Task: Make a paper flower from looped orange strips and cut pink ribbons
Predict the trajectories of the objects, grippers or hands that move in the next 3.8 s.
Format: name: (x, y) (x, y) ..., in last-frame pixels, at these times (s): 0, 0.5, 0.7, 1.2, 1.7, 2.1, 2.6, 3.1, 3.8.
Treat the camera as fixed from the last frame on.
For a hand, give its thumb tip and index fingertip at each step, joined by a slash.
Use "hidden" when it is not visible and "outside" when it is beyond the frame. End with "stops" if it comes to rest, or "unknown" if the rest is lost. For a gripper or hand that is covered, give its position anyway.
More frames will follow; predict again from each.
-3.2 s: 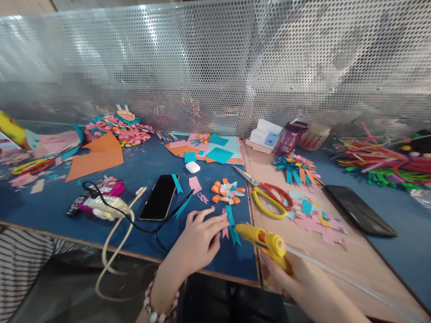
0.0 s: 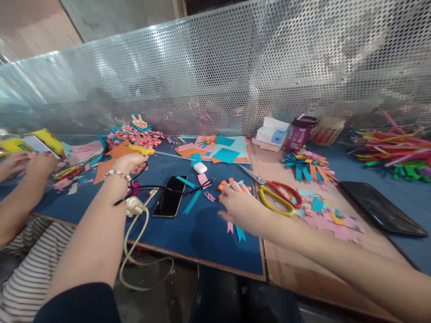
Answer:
yellow hot glue gun: (141, 152) (144, 157) (145, 159) (147, 166) stops
pink paper ribbon strip: (230, 224) (227, 247) (229, 253) (246, 226) (240, 212) (240, 213) (241, 213) (240, 215) (239, 216)
right hand: (220, 212)/(223, 206) (231, 282)/(227, 259) (249, 280)/(234, 267) (266, 251)/(259, 243) (252, 213)/(250, 219) (242, 209)/(244, 216) (242, 212)/(249, 217) (241, 213)/(250, 221) (240, 214)/(246, 222)

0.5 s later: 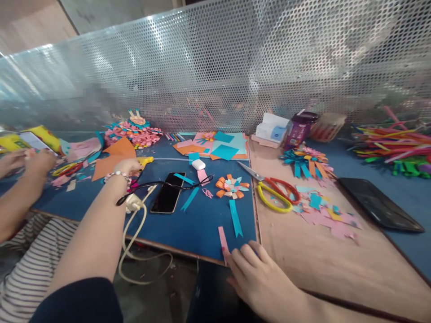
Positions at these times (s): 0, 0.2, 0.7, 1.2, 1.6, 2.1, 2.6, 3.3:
yellow hot glue gun: (141, 154) (142, 156) (145, 163) stops
pink paper ribbon strip: (224, 243) (225, 249) (242, 223) (237, 209) (237, 209) (238, 210) (237, 212) (236, 212)
right hand: (227, 277)/(224, 255) (245, 275)/(231, 263) (262, 247)/(255, 239) (249, 210)/(247, 216) (239, 206)/(241, 212) (240, 208)/(246, 213) (238, 210)/(247, 217) (238, 210)/(243, 218)

